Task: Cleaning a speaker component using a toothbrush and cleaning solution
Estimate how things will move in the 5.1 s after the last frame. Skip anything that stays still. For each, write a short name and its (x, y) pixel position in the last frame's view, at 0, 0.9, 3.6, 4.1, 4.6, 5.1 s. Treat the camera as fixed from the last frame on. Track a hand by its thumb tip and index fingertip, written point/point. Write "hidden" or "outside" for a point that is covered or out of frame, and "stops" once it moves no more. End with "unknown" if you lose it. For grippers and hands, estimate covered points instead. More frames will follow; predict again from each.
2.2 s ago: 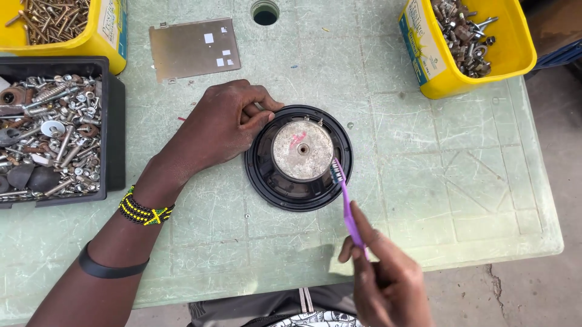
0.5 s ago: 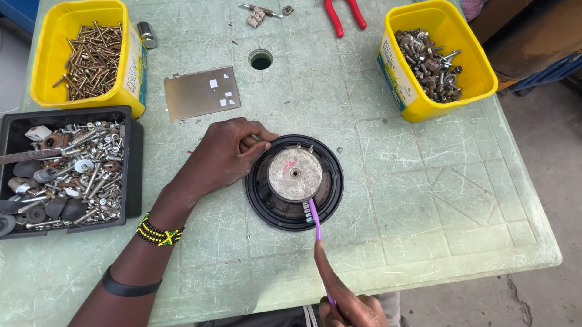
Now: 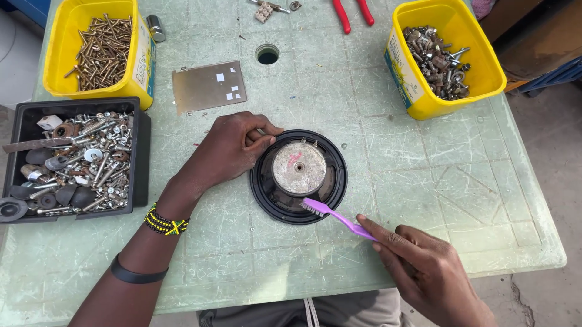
round black speaker: (297, 175) (297, 175) hidden outside stops
small silver-framed speaker: hidden hidden hidden (278, 144) (288, 154) (288, 154)
purple toothbrush: (350, 224) (341, 216) (382, 207) (374, 185) (261, 132) (232, 158)
right hand: (378, 250)/(362, 217) (380, 225)/(349, 208) (414, 227)/(397, 204) (386, 206)/(360, 204) (266, 144)/(261, 154) outside

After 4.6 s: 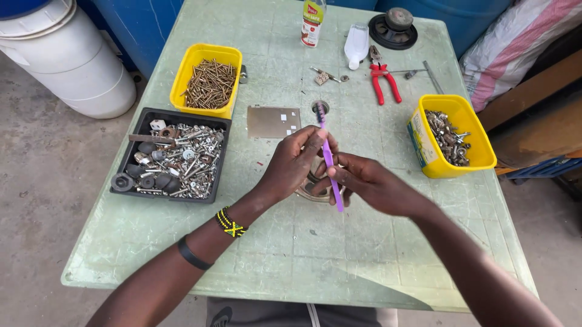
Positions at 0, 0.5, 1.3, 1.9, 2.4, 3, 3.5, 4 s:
purple toothbrush: (329, 159) (303, 174) (328, 154) (333, 160) (337, 164) (338, 170) (329, 166) (329, 170)
clear bottle with green-red label and white cap: (313, 22) (313, 22) (388, 162) (382, 166) (384, 172) (381, 176) (383, 156) (391, 144)
left hand: (324, 134)/(334, 143) (312, 148)/(315, 171) (336, 134)/(347, 150) (343, 141)/(352, 158) (345, 145)/(353, 163) (350, 148)/(352, 169) (337, 141)/(348, 159) (341, 146)/(347, 165)
right hand: (335, 167)/(325, 174) (311, 4)/outside (401, 148)/(403, 103) (366, 157)/(388, 123) (372, 154)/(393, 127) (367, 152)/(380, 132) (371, 138)/(410, 99) (379, 158)/(385, 130)

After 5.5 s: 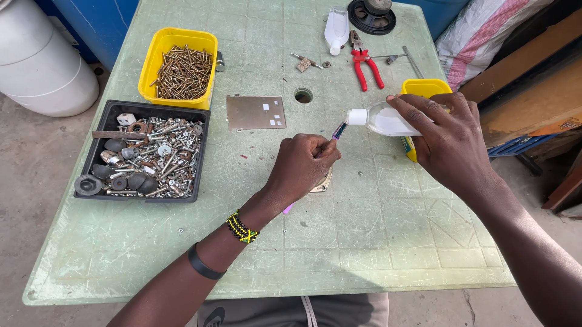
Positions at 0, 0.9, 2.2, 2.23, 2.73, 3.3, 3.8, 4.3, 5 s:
purple toothbrush: (320, 161) (320, 163) (325, 164) (325, 164) (325, 160) (320, 158) (314, 154) (296, 139) (296, 141)
clear bottle with green-red label and white cap: (391, 119) (390, 125) (398, 123) (398, 123) (398, 126) (387, 145) (378, 116) (338, 65) (300, 18)
left hand: (337, 146)/(316, 162) (337, 148)/(314, 159) (342, 146)/(323, 167) (342, 146)/(324, 168) (343, 142)/(326, 164) (338, 140)/(321, 162) (330, 137)/(314, 159) (310, 124)/(296, 147) (308, 124)/(309, 146)
right hand: (414, 123)/(391, 100) (430, 132)/(393, 106) (422, 130)/(401, 104) (421, 130)/(401, 104) (404, 141)/(401, 105) (371, 148)/(411, 83) (359, 96)/(390, 59) unknown

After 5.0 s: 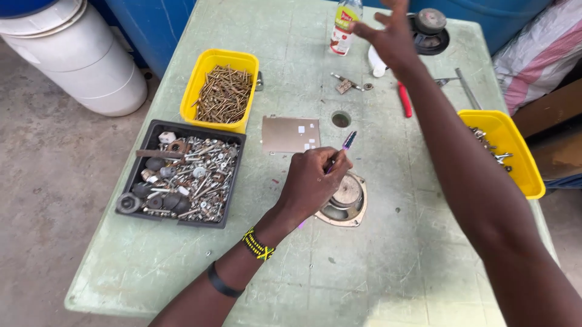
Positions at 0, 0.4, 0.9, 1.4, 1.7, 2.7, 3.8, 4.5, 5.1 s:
purple toothbrush: (331, 170) (357, 174) (388, 187) (387, 196) (371, 207) (380, 207) (383, 207) (370, 210) (358, 191)
left hand: (346, 154)/(344, 176) (370, 153)/(383, 170) (368, 182)/(366, 160) (344, 214)/(342, 172) (344, 213)/(342, 172) (343, 214)/(344, 173) (344, 211)/(343, 173) (338, 210)/(343, 173) (342, 212)/(327, 162)
right hand: (349, 29)/outside (394, 208)/(378, 191) (397, 198)/(374, 195) (395, 207)/(385, 189) (389, 221)/(378, 201) (400, 219)/(393, 216) (404, 220)/(387, 208) (395, 221)/(374, 209) (376, 211)/(358, 190)

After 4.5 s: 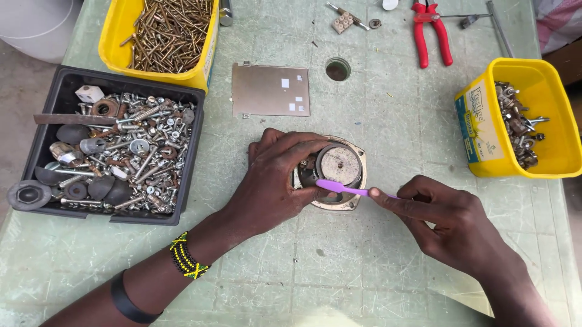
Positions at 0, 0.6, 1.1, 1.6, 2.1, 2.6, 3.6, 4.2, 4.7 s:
purple toothbrush: (367, 193) (354, 171) (397, 182) (387, 189) (358, 217) (356, 234) (372, 243) (350, 244) (348, 254)
left hand: (327, 193)/(334, 145) (331, 194)/(313, 130) (328, 194)/(318, 135) (327, 195)/(325, 147) (326, 195)/(322, 147) (327, 195)/(323, 149) (336, 199)/(342, 135) (335, 228)/(343, 143) (318, 240)/(335, 141)
right hand: (398, 207)/(373, 193) (377, 198)/(354, 170) (413, 203)/(400, 175) (401, 219)/(390, 192) (349, 250)/(352, 221) (346, 262)/(354, 236) (370, 282)/(374, 249) (341, 282)/(349, 248) (373, 291)/(356, 267)

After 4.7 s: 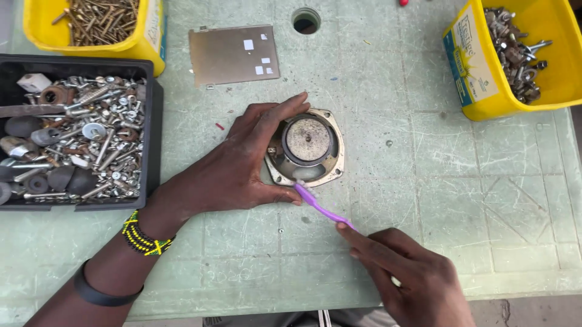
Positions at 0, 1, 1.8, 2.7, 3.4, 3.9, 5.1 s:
purple toothbrush: (337, 219) (341, 187) (323, 181) (343, 191) (338, 196) (390, 181) (380, 135)
left hand: (302, 209)/(305, 99) (291, 245)/(293, 106) outside (307, 254)/(325, 155) (310, 271)/(293, 139) (317, 251)/(303, 157) (309, 232)/(295, 101)
right hand: (367, 254)/(345, 231) (371, 214)/(345, 195) (366, 231)/(348, 215) (371, 217)/(341, 194) (378, 220)/(350, 202) (433, 200)/(395, 187) (427, 118)/(384, 118)

